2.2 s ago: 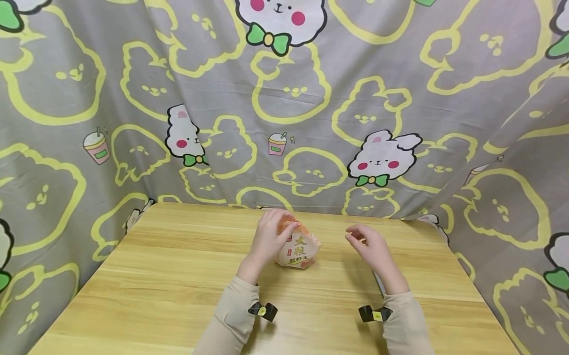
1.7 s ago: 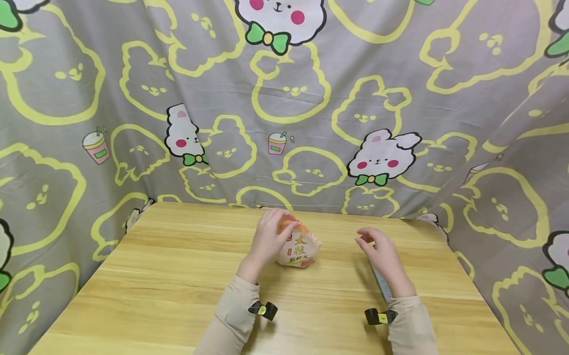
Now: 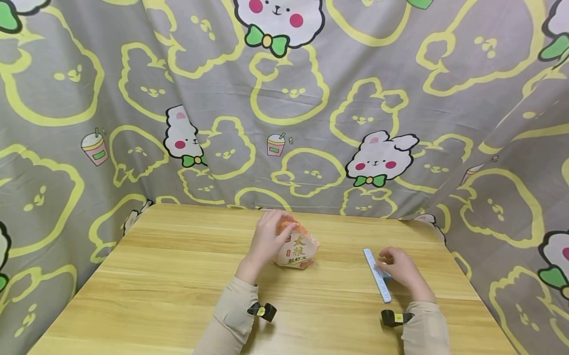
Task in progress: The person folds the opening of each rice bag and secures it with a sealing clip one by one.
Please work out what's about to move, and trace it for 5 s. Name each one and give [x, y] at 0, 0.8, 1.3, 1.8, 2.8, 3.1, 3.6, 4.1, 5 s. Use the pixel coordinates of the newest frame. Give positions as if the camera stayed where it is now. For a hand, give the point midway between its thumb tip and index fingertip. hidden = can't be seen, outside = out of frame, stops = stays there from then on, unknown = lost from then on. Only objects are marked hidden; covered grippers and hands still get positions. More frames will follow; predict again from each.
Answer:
blue sealing clip: [378, 275] [378, 274] [378, 271] [376, 269] [376, 269] [376, 268] [374, 265] [369, 256] [359, 250]
right hand: [381, 263] [385, 271] [379, 265] [376, 261] [375, 260] [374, 260] [373, 259] [370, 252] [360, 250]

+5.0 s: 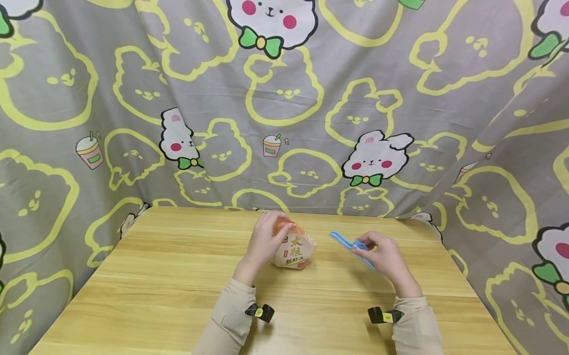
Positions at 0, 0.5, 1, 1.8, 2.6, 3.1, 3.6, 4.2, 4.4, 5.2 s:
blue sealing clip: [355, 249] [344, 248] [338, 251] [333, 252] [327, 251] [326, 250] [327, 250] [325, 250] [325, 249] [320, 246]
right hand: [356, 249] [347, 249] [341, 251] [336, 252] [329, 249] [329, 248] [330, 250] [333, 250] [333, 250] [329, 248]

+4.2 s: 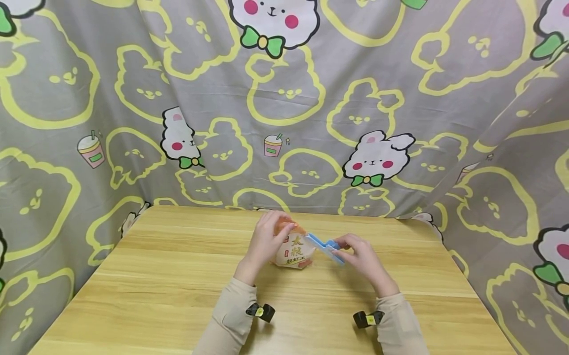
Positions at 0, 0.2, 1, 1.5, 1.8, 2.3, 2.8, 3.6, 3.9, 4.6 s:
blue sealing clip: [326, 249] [326, 249] [321, 246] [319, 245] [317, 244] [317, 244] [316, 243] stops

